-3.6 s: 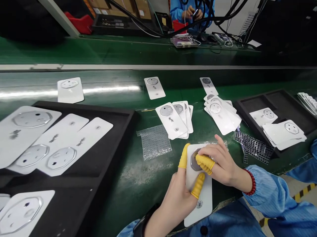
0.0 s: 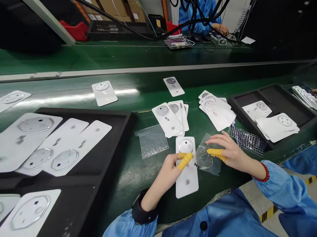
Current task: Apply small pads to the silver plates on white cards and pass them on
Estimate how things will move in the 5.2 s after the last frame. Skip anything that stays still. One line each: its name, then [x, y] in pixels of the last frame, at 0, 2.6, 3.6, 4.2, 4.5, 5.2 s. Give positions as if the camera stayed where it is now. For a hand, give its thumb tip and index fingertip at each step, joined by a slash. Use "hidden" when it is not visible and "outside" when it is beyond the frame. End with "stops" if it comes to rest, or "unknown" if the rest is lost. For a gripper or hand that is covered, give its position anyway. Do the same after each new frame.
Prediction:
white card with silver plate: [187, 167] [189, 166] [177, 169] [178, 168] [182, 165] [194, 174]
clear film sheet with small black pads: [210, 155] [206, 150] [206, 150] [206, 150] [212, 159] [213, 170]
left hand: [193, 158]/[194, 161] [195, 170]/[179, 144] [181, 154]/[172, 146] [178, 150]/[162, 141] [179, 148]/[182, 148] [194, 161]/[198, 155]
right hand: [218, 150]/[209, 155] [191, 153]/[196, 141] [209, 145]/[206, 135] [217, 142]/[216, 139] [216, 146]/[209, 144] [200, 154]/[193, 155]

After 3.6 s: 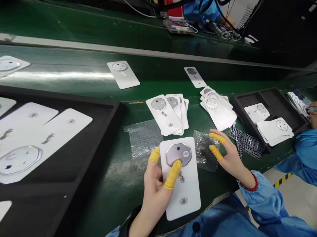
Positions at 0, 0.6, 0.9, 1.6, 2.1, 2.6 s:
white card with silver plate: [180, 178] [178, 174] [181, 170] [195, 180] [195, 180] [167, 155]
clear film sheet with small black pads: [206, 151] [206, 151] [214, 162] [215, 174] [215, 175] [203, 163]
left hand: [186, 160]/[173, 148] [180, 154]/[159, 140] [179, 150]/[181, 149] [195, 164]/[199, 157] [196, 164]/[201, 159] [169, 150]/[134, 131]
right hand: [212, 147]/[209, 136] [218, 144]/[217, 140] [220, 149]/[213, 147] [203, 157]/[195, 158] [203, 159]/[197, 158] [214, 145]/[211, 145]

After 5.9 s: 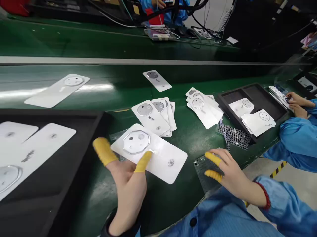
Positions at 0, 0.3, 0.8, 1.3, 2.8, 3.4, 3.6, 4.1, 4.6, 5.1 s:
white card with silver plate: [150, 153] [171, 171] [182, 176] [181, 174] [157, 167] [180, 179] [182, 183] [182, 185] [175, 185] [160, 169]
clear film sheet with small black pads: [207, 172] [207, 151] [199, 142] [201, 144] [195, 164] [192, 148] [192, 148] [192, 148] [192, 148] [198, 165]
left hand: [154, 149]/[127, 134] [177, 155]/[177, 156] [186, 159]/[188, 162] [187, 164]/[191, 166] [159, 154]/[158, 146] [175, 168]/[169, 146] [177, 169]/[171, 147] [177, 172]/[171, 147] [173, 161]/[165, 144] [156, 150]/[136, 137]
right hand: [204, 175]/[200, 160] [208, 159]/[201, 160] [192, 161]/[187, 159] [191, 162]/[186, 163] [189, 154]/[188, 155] [188, 163]/[183, 167] [191, 168]/[184, 169] [193, 174]/[180, 170] [194, 162]/[181, 158] [205, 150]/[201, 148]

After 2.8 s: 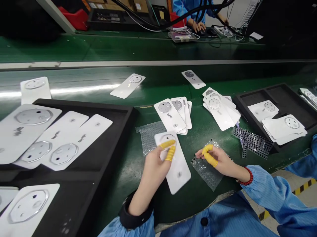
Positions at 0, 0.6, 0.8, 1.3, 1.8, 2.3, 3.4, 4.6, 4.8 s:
white card with silver plate: [173, 162] [192, 177] [192, 181] [193, 183] [185, 182] [176, 164] [186, 178] [180, 186] [182, 187]
clear film sheet with small black pads: [209, 166] [209, 150] [209, 150] [209, 150] [209, 150] [212, 168] [208, 175] [208, 156] [208, 156]
left hand: [176, 151]/[175, 143] [191, 167]/[185, 144] [193, 168]/[188, 145] [193, 171]/[187, 145] [190, 159]/[182, 142] [174, 146]/[157, 132] [191, 158]/[195, 153] [177, 169]/[184, 157] [178, 167]/[185, 155]
right hand: [204, 154]/[202, 156] [205, 164]/[198, 167] [207, 169]/[199, 169] [207, 176]/[195, 169] [210, 163]/[197, 158] [219, 153]/[215, 150] [200, 149]/[200, 151] [196, 167]/[187, 167] [194, 171]/[189, 168]

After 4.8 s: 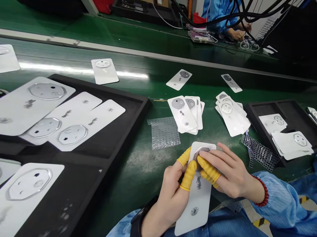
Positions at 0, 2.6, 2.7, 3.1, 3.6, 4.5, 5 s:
white card with silver plate: [231, 83] [245, 84] [243, 84] [242, 85] [251, 76] [180, 119] [180, 119]
white card with silver plate: [179, 80] [179, 80] [179, 80] [179, 80] [179, 80] [207, 80] [206, 91]
left hand: [194, 166]/[200, 155] [205, 165]/[207, 158] [206, 161]/[209, 155] unknown
right hand: [210, 172]/[203, 169] [249, 95]/[252, 93] [243, 91]/[246, 89] [243, 89]/[246, 89] [248, 77]/[246, 79] [192, 82]/[195, 80] unknown

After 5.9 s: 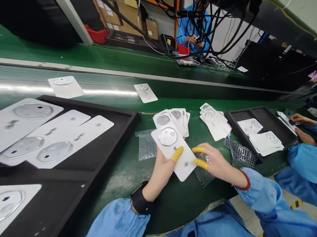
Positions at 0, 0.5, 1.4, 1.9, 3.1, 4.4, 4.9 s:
white card with silver plate: [175, 151] [185, 168] [190, 160] [190, 161] [184, 157] [185, 157] [183, 154]
clear film sheet with small black pads: [204, 171] [201, 164] [205, 166] [204, 174] [208, 168] stops
left hand: [182, 145]/[168, 131] [194, 157]/[193, 162] [192, 158]/[185, 172] [191, 161]/[183, 174] [184, 154]/[164, 134] [191, 165]/[190, 152] [189, 154]/[182, 146]
right hand: [194, 162]/[192, 149] [208, 155]/[197, 160] [196, 163]/[192, 165] [194, 162]/[192, 161] [209, 150]/[208, 150] [200, 172]/[194, 168] [209, 157]/[202, 153]

